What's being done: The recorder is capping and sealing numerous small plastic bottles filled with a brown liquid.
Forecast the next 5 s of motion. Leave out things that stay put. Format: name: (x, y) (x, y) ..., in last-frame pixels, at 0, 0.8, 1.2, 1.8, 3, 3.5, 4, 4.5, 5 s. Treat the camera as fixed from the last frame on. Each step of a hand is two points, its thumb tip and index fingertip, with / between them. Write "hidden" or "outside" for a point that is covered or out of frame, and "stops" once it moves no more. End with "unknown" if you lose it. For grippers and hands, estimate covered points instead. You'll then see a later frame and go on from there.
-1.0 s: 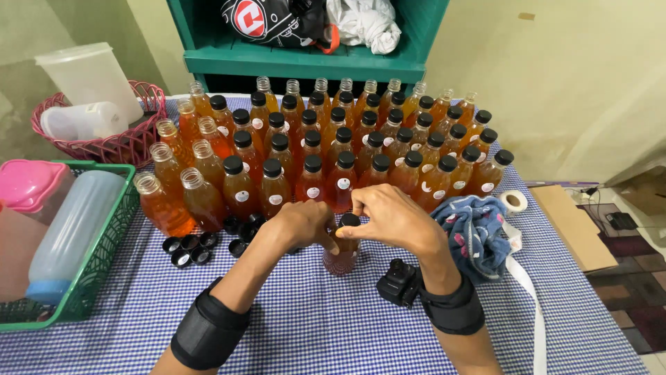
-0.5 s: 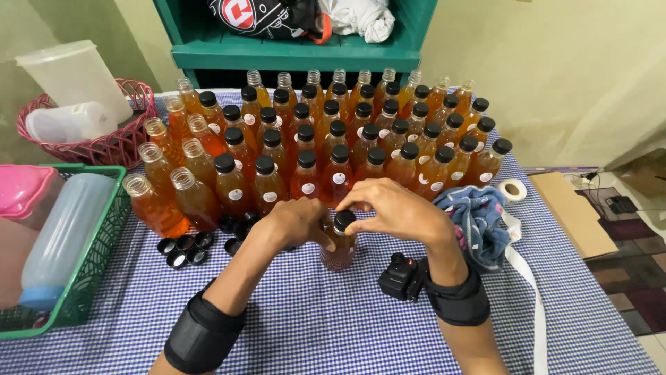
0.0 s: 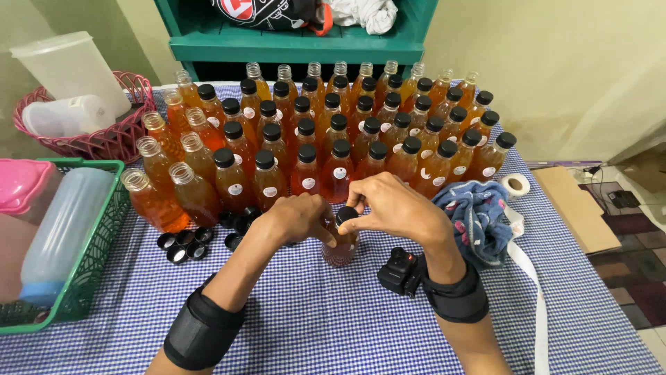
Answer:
small plastic bottle of brown liquid: (339, 245) (340, 243) (351, 232) (355, 214) stops
black bottle cap: (347, 216) (347, 213) (357, 203) (364, 183) stops
left hand: (332, 247)/(327, 229) (332, 247)/(323, 228) (344, 234)/(332, 216) (352, 218)/(335, 199) (352, 212)/(340, 192) (350, 213)/(345, 197) stops
right hand: (341, 232)/(355, 205) (351, 233)/(337, 195) (361, 214)/(358, 192) (362, 196)/(360, 175) (363, 196)/(365, 174) (372, 197)/(350, 176) (372, 192)/(356, 173) (361, 199)/(372, 179) (365, 199)/(358, 176)

